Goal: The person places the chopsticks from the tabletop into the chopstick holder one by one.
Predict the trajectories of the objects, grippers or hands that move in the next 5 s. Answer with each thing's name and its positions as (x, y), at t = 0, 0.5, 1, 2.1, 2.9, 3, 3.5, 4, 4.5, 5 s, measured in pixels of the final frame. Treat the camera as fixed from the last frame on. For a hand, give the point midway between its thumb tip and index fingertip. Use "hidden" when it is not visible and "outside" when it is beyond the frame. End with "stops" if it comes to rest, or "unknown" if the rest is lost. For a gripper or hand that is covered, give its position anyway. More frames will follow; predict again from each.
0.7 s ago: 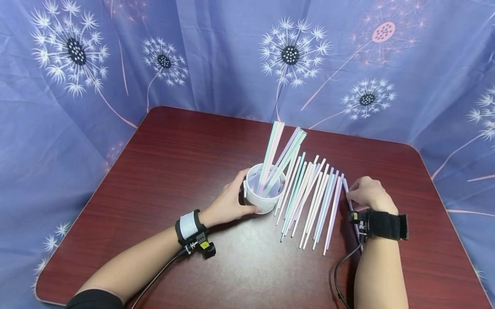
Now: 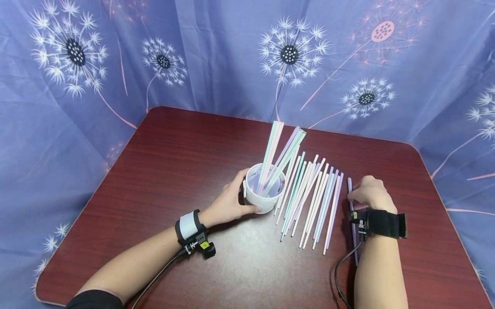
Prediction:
purple straw: (353, 221) (355, 179) (338, 163) (287, 165) stops
purple straw: (335, 211) (335, 211) (335, 211) (335, 211) (335, 211) (335, 211) (334, 211) (344, 215) (345, 209) (340, 175)
right hand: (355, 198) (368, 160) (359, 155) (307, 159) (354, 164) (353, 168) (344, 188) (346, 191) (346, 181) (354, 154)

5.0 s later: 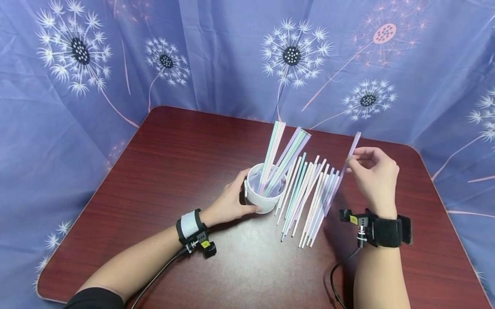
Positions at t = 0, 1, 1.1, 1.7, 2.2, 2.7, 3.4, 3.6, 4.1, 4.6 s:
purple straw: (341, 176) (301, 168) (297, 168) (293, 167) stops
pink straw: (324, 214) (324, 214) (324, 214) (324, 214) (324, 214) (329, 215) (331, 221) (336, 219) (339, 179) (319, 167)
right hand: (355, 155) (314, 160) (309, 161) (304, 159) (337, 165) (342, 193) (340, 194) (339, 191) (359, 156) (346, 155)

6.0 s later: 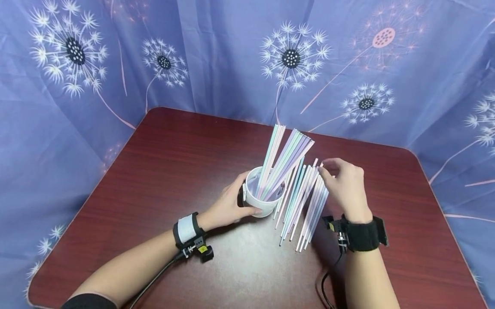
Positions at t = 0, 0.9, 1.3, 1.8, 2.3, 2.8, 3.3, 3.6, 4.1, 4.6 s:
purple straw: (319, 209) (324, 207) (325, 209) (337, 204) (348, 165) (319, 167) (301, 170) (297, 169) stops
right hand: (324, 166) (331, 193) (330, 192) (333, 181) (368, 152) (335, 162) (309, 168) (304, 168) (320, 169) (331, 191)

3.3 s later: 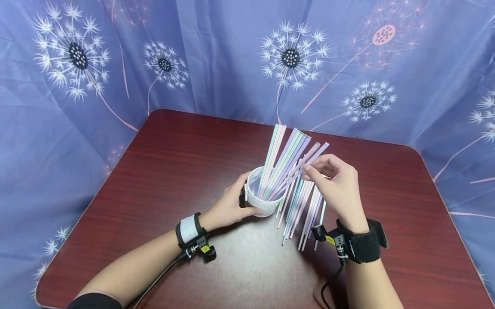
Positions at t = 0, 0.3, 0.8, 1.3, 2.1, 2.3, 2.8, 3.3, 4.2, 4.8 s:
mint green straw: (322, 216) (322, 216) (322, 216) (324, 212) (334, 218) (335, 219) (330, 195) (323, 174) (294, 170) (296, 171)
right hand: (309, 167) (305, 168) (321, 168) (333, 190) (335, 194) (335, 193) (340, 167) (352, 162) (304, 168) (328, 183)

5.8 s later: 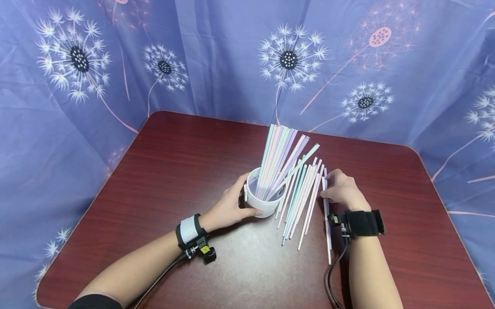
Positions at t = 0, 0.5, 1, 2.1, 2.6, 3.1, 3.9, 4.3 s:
purple straw: (328, 210) (324, 207) (340, 173) (296, 174) (296, 174) (296, 174) (296, 174) hidden
pinkish white straw: (326, 221) (321, 220) (321, 220) (321, 220) (322, 219) (329, 212) (315, 171) (297, 176)
right hand: (328, 186) (325, 185) (347, 158) (312, 174) (324, 191) (331, 179) (335, 164) (308, 171)

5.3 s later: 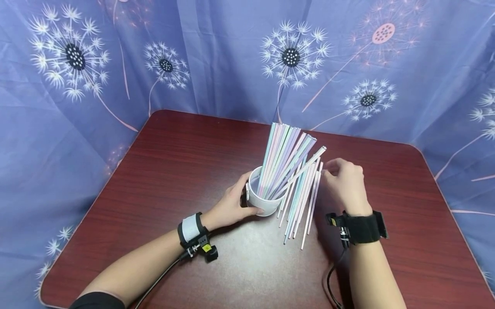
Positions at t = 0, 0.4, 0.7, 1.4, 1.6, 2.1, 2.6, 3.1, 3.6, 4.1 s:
pink straw: (316, 198) (316, 198) (325, 209) (332, 202) (338, 190) (338, 168) (325, 166) (303, 174) stops
right hand: (328, 169) (323, 181) (327, 190) (336, 174) (348, 163) (364, 156) (345, 157) (316, 170) (320, 169) (319, 180)

